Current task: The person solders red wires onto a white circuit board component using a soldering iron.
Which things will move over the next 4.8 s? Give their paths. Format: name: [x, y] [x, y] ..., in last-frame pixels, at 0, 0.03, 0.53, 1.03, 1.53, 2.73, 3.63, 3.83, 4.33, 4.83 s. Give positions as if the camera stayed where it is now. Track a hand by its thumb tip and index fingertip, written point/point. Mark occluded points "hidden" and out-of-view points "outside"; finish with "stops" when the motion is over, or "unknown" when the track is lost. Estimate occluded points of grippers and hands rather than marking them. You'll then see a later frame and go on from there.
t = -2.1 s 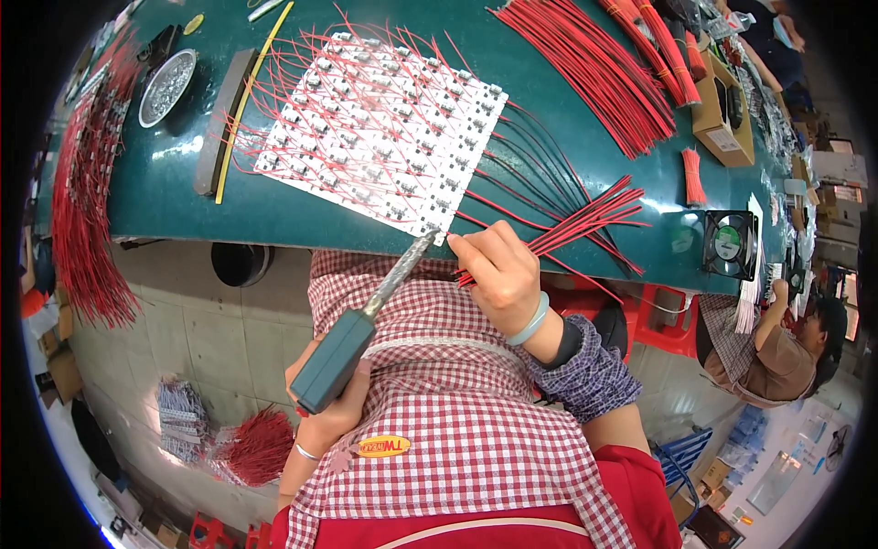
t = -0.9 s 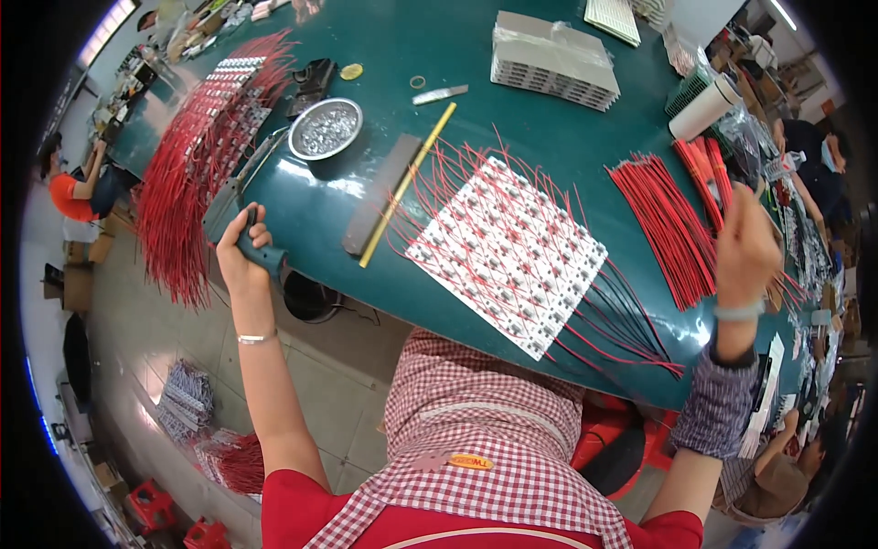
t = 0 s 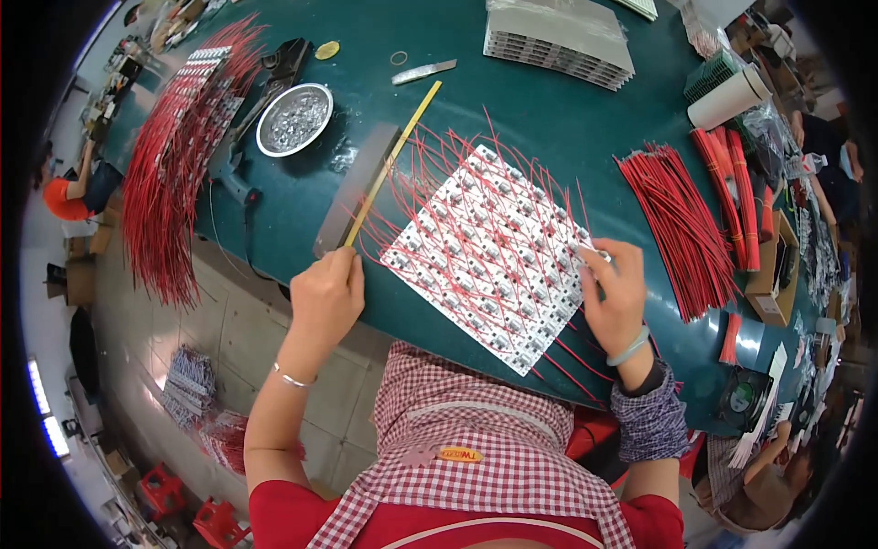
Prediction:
yellow stick: [391, 162] [390, 164] [388, 148] [403, 160] [360, 226] [453, 360] [536, 272] [538, 270] [541, 281] [543, 279]
white circuit board panel: [491, 258] [490, 259] [496, 258] [496, 259] [498, 260] [500, 262] [509, 260] stops
left hand: [339, 248]/[336, 244] [348, 252]/[343, 248] [344, 223]/[333, 203] [337, 217]/[328, 211] [306, 298]/[301, 300] [389, 415]/[389, 408] [463, 330]/[468, 317] [462, 333]/[466, 318] [463, 350]/[470, 332] [464, 352]/[472, 331]
right hand: [595, 264]/[593, 243] [587, 273]/[584, 252] [566, 316]/[566, 302] [557, 321]/[556, 307] [559, 321]/[557, 306] [544, 324]/[549, 313] [533, 336]/[535, 327] [547, 333]/[548, 326] [601, 224]/[591, 208] [602, 229]/[590, 217]

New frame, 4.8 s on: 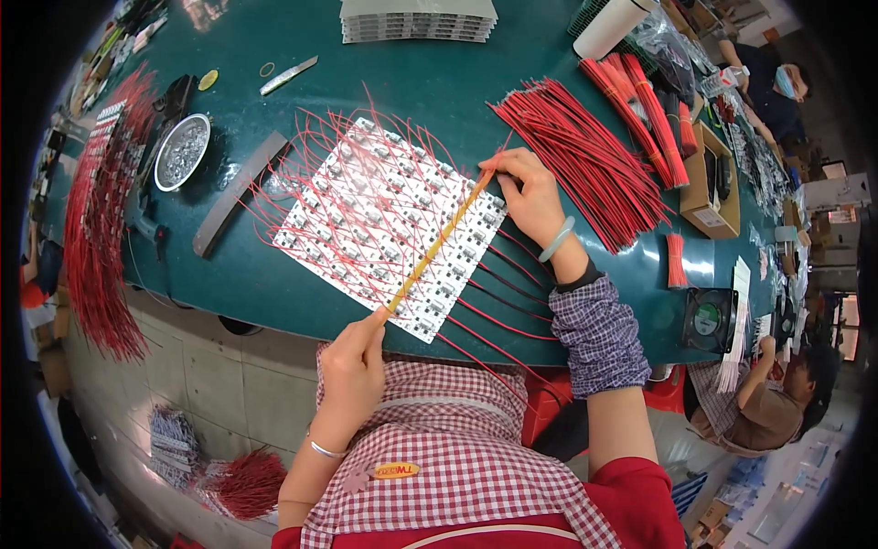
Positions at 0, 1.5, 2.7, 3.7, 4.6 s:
yellow stick: [442, 240] [464, 259] [469, 265] [351, 175] [338, 197]
dark gray metal bar: [237, 192] [237, 192] [237, 192] [237, 192] [195, 177]
white circuit board panel: [392, 225] [392, 225] [401, 229] [362, 228] hidden
left hand: [380, 333]/[382, 309] [411, 362]/[426, 328] [389, 363]/[413, 325] [304, 292]/[319, 251] [204, 207]/[189, 198]
right hand: [501, 178]/[484, 168] [517, 190]/[489, 184] [504, 311]/[490, 290] [430, 263]/[447, 195] unknown

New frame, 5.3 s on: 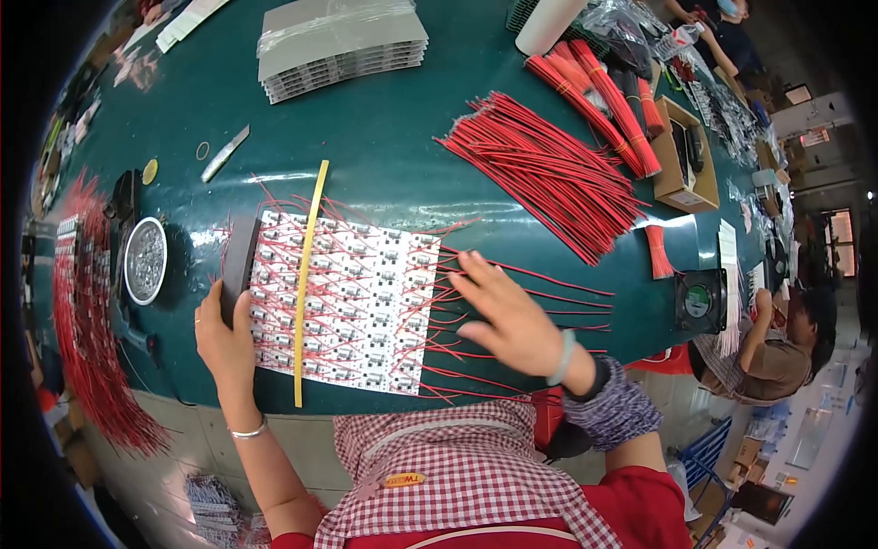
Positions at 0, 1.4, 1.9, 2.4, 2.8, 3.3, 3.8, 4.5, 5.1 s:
dark green soldering gun: [123, 323] [112, 396] [117, 453] [261, 357] [319, 333] [327, 329] [337, 325] [353, 322] [353, 322]
dark gray metal bar: [237, 274] [237, 292] stops
bunch of red wires: hidden [578, 173] [563, 138] [522, 238] [511, 246] stops
left hand: [236, 296]/[215, 282] [126, 382]/[123, 380] [145, 459]/[127, 427] [300, 402]/[268, 359] [354, 377]/[327, 342] [365, 370]/[350, 354] [368, 365]/[348, 348] [372, 363]/[361, 357] [371, 363]/[360, 357]
right hand: [465, 320]/[459, 266] [476, 169]/[476, 158] [483, 191]/[483, 182] [448, 247]/[434, 230] [444, 255]/[423, 241] [448, 262]/[426, 243] [445, 260]/[421, 243] [440, 259]/[422, 242] [436, 259]/[421, 244]

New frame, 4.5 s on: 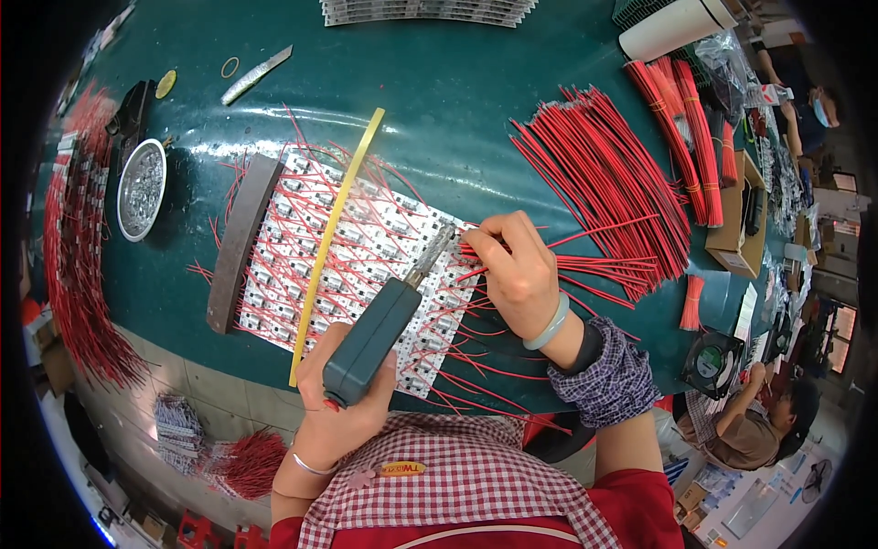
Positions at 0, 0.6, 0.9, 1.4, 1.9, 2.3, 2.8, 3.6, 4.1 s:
dark green soldering gun: [381, 324] [381, 324] [387, 327] [378, 336] [390, 334] [388, 336] [391, 337] [393, 335] [372, 344]
left hand: [385, 357]/[375, 350] [384, 357]/[375, 350] [383, 360]/[374, 351] [380, 368]/[374, 348] [388, 376]/[374, 350] [387, 378]/[378, 349] [389, 377]/[377, 356] [390, 372]/[377, 358] [379, 375]/[372, 352]

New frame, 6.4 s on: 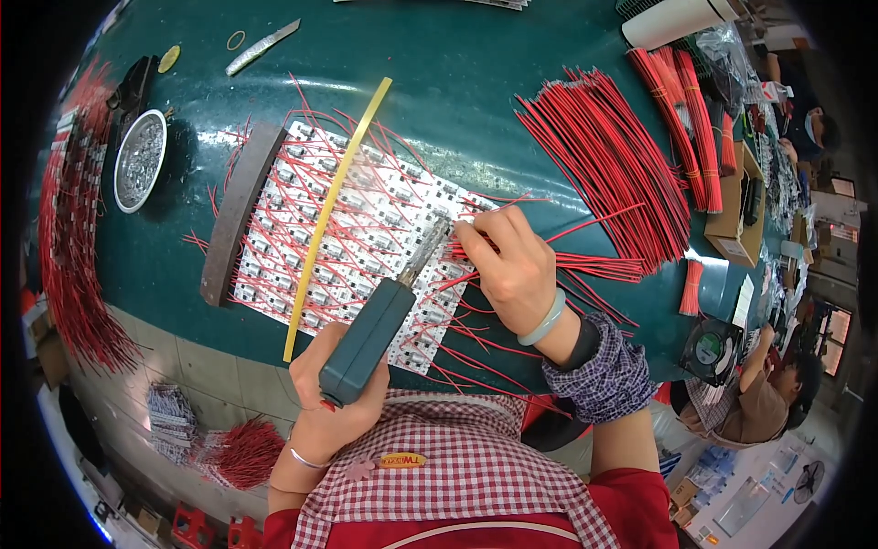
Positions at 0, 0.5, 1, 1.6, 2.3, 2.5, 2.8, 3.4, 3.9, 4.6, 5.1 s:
dark green soldering gun: [377, 324] [371, 332] [385, 335] [363, 351] [359, 349] [363, 351] [357, 349] [367, 350] [373, 348] [371, 356] [386, 361]
bunch of red wires: [561, 262] [560, 264] [559, 264] [556, 266] [561, 272] [559, 273] [561, 273] [554, 274] [552, 274] stops
left hand: [374, 356]/[367, 343] [373, 364]/[365, 342] [383, 370]/[371, 348] [373, 370]/[365, 356] [370, 379]/[359, 356] [370, 377]/[359, 354] [369, 377]/[357, 355] [371, 374]/[362, 356] [376, 377]/[365, 364] [376, 384]/[365, 365] [388, 392]/[374, 374]
right hand: [480, 250]/[461, 226] [479, 254]/[461, 228] [476, 255]/[459, 226] [475, 257]/[459, 228] [476, 271]/[461, 238] [471, 273]/[456, 246] [473, 274]/[463, 243] [465, 273]/[452, 245] [464, 278]/[451, 246] [466, 274]/[452, 246] [462, 280]/[450, 249]

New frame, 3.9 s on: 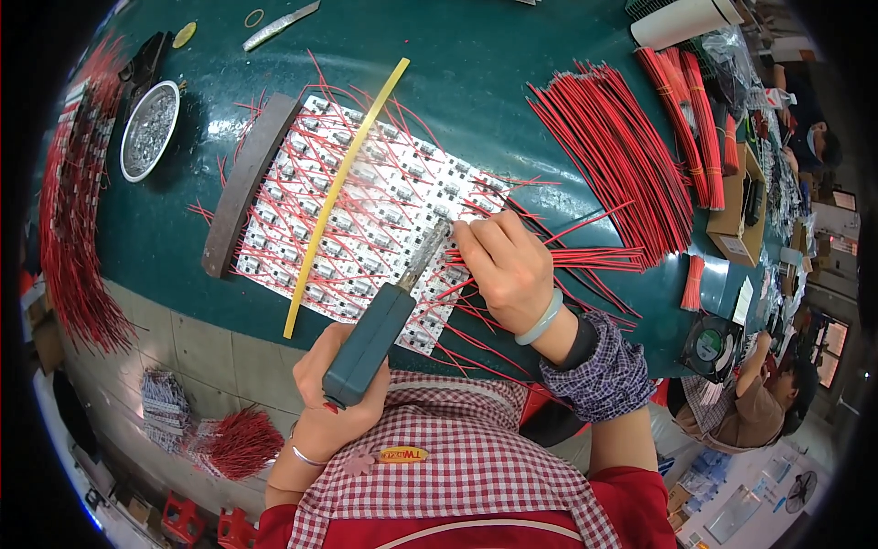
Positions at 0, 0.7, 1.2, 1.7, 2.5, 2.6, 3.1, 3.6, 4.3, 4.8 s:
dark green soldering gun: [377, 328] [374, 336] [390, 342] [339, 350] [347, 345] [349, 346] [362, 347] [370, 348] [364, 353] [377, 358]
bunch of red wires: [560, 258] [559, 257] [556, 258] [556, 259] [560, 279] [559, 283] [555, 282] [551, 282] stops
left hand: [378, 358]/[368, 344] [378, 366]/[368, 344] [390, 374]/[377, 354] [364, 370]/[353, 352] [364, 373]/[353, 351] [366, 373]/[355, 350] [370, 374]/[363, 354] [371, 376]/[363, 360] [367, 378]/[358, 358] [377, 384]/[364, 367]
right hand: [472, 259]/[461, 226] [474, 256]/[462, 226] [470, 262]/[460, 228] [468, 260]/[461, 233] [479, 269]/[461, 224] [483, 268]/[456, 224] [471, 273]/[456, 248] stops

